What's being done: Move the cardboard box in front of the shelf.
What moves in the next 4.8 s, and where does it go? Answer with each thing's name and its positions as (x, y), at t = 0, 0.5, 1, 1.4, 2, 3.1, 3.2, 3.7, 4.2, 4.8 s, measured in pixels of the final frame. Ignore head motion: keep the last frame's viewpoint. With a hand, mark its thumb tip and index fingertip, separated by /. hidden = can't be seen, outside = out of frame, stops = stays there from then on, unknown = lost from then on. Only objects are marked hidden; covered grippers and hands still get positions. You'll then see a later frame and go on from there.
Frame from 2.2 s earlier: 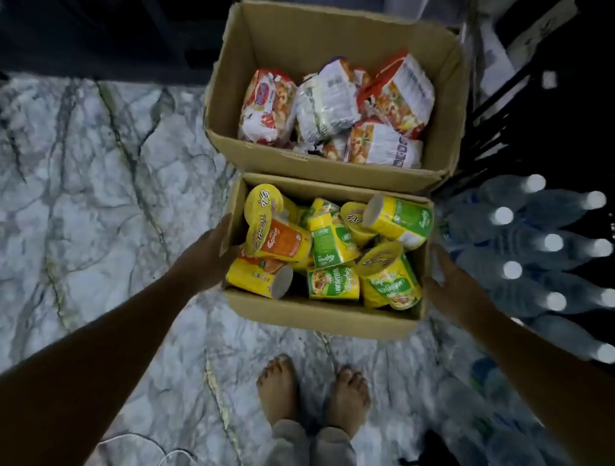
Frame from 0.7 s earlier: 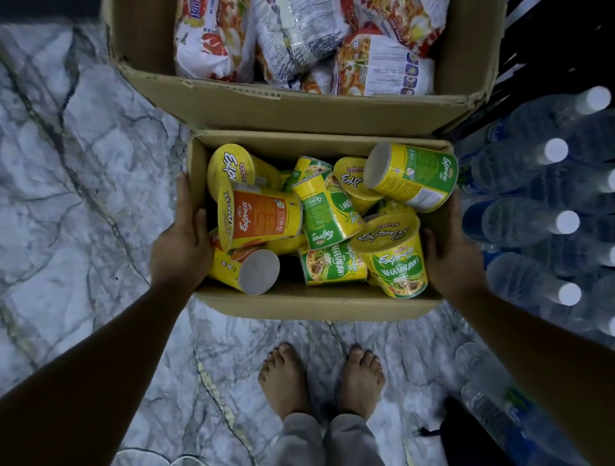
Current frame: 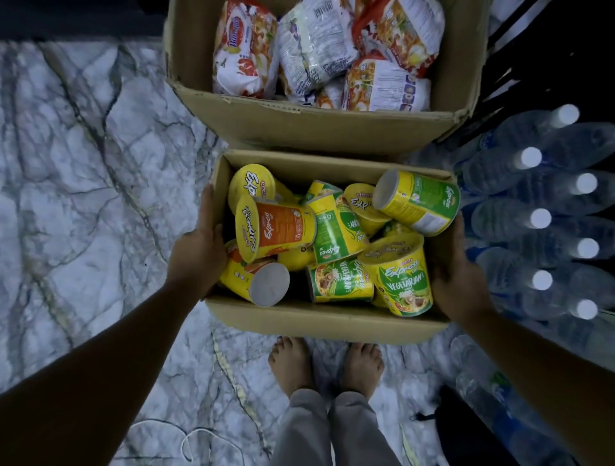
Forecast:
cardboard box of cup noodles: (330, 245) (350, 382) hidden hidden hidden hidden hidden hidden hidden hidden
left hand: (218, 227)/(199, 187) (112, 352)/(79, 280) unknown
right hand: (436, 265)/(461, 217) (562, 413)/outside unknown

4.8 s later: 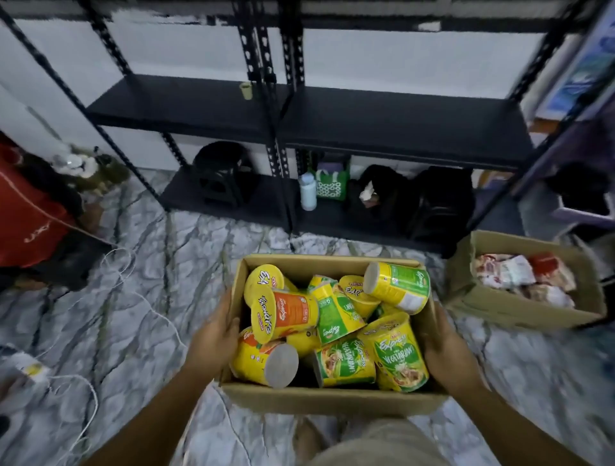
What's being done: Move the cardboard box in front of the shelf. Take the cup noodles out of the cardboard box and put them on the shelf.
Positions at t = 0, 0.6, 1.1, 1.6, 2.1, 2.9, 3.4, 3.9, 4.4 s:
cardboard box of cup noodles: (333, 332) (377, 283) (377, 259) (378, 268) (371, 267) (370, 254) stops
yellow and orange noodle cup: (284, 313) (284, 313) (284, 313) (284, 313) (284, 313) (284, 313) (284, 313) (348, 241) (362, 245)
yellow and orange noodle cup: (264, 361) (264, 361) (264, 361) (264, 361) (264, 361) (264, 361) (264, 361) (342, 254) (343, 255)
left hand: (236, 320)/(226, 286) (301, 242)/(296, 213) (316, 216)/(316, 202) (332, 236)/(327, 226) (333, 245)/(331, 237) (331, 236)/(329, 233) (344, 247)/(340, 242) (348, 255)/(331, 246) (349, 258)/(331, 244)
right hand: (423, 336)/(433, 299) (468, 290)/(488, 261) (454, 251)/(465, 232) (432, 258)/(441, 248) (412, 263)/(420, 254) (405, 244)/(408, 239) (369, 240)/(369, 235) (350, 244)/(344, 235) (360, 241)/(361, 235)

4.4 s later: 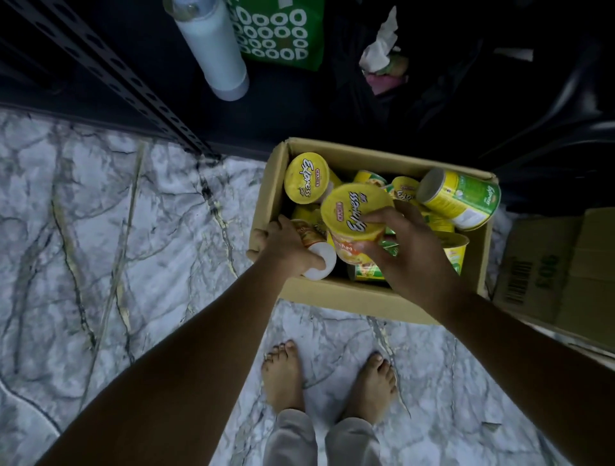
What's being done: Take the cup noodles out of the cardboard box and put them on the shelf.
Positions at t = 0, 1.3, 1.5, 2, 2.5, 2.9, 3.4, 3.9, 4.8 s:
yellow and orange noodle cup: (357, 221) (384, 263) (388, 279) (385, 290) (387, 285) (403, 327) outside hidden hidden
yellow and orange noodle cup: (309, 251) (319, 283) (321, 258) (321, 268) (325, 263) (326, 280) (268, 323) hidden hidden
left hand: (324, 263)/(278, 214) (351, 295)/(334, 250) (347, 304)/(332, 236) (367, 320)/(338, 240) (357, 305)/(354, 241) (374, 346)/(370, 257) unknown
right hand: (358, 245)/(362, 220) (376, 292)/(389, 238) (385, 325)/(404, 240) (380, 338)/(387, 256) (375, 327)/(382, 255) (388, 382)/(419, 293) unknown

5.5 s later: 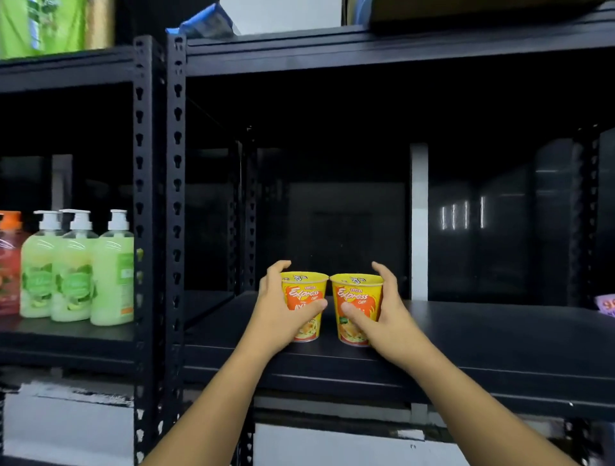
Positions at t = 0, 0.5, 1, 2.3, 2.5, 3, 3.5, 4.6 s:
yellow and orange noodle cup: (357, 308) (356, 306) (353, 302) (326, 288) (326, 288) (324, 287) (329, 287) (323, 287)
yellow and orange noodle cup: (304, 306) (299, 304) (291, 300) (283, 287) stops
left hand: (324, 303)/(291, 261) (322, 311)/(272, 258) (303, 305)/(266, 270) (283, 299)/(271, 276) (285, 300)/(272, 281) (286, 296)/(270, 281) (286, 296)/(270, 280) (281, 295)/(268, 285)
right hand: (344, 307)/(372, 262) (339, 313)/(365, 282) (337, 311)/(362, 286) (320, 309)/(341, 281) (317, 307)/(339, 283) (315, 302)/(340, 284) (322, 304)/(343, 281) (314, 302)/(335, 292)

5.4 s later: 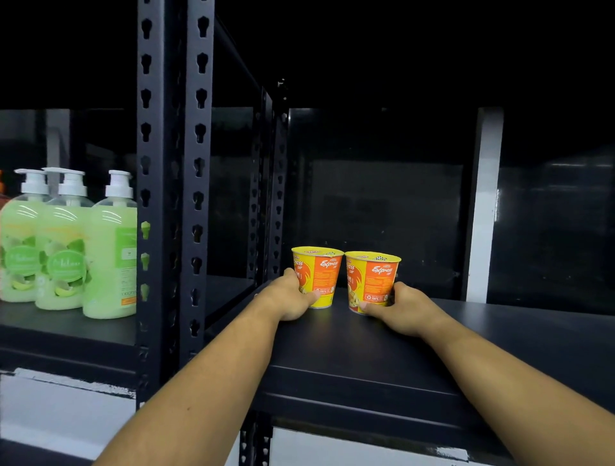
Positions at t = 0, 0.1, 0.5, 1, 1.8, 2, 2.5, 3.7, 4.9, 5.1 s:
yellow and orange noodle cup: (371, 282) (371, 283) (370, 282) (369, 281) (383, 285) stops
left hand: (318, 293)/(298, 278) (318, 293)/(298, 278) (318, 292)/(298, 282) (322, 306)/(305, 303) (422, 460)/(397, 398) outside unknown
right hand: (361, 303)/(383, 289) (360, 302)/(384, 289) (358, 303)/(383, 290) (355, 305)/(376, 309) outside/(484, 417) outside unknown

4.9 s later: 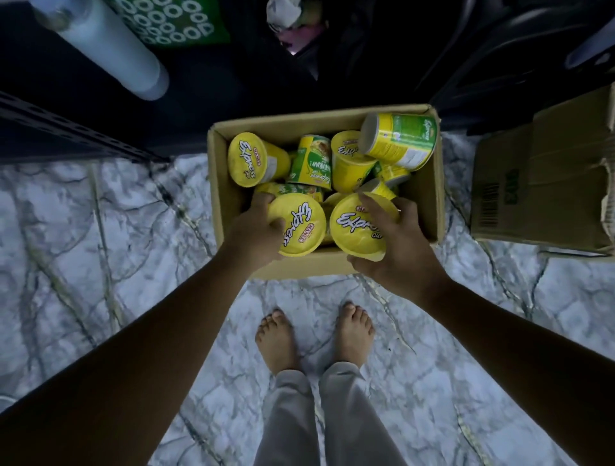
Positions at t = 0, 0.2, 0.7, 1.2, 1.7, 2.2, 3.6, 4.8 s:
yellow and green noodle cup: (363, 225) (366, 220) (350, 217) (344, 249) (353, 265) (354, 349) hidden hidden
yellow and green noodle cup: (295, 224) (283, 229) (283, 223) (281, 255) (281, 255) (149, 370) hidden hidden
left hand: (283, 218)/(276, 199) (280, 221)/(280, 183) (312, 247)/(290, 186) (311, 284)/(294, 218) (309, 283)/(294, 219) (248, 426)/(231, 247) unknown
right hand: (350, 262)/(364, 196) (349, 251)/(362, 196) (337, 249)/(348, 185) (323, 286)/(342, 212) (342, 304)/(345, 225) (302, 445)/(357, 247) unknown

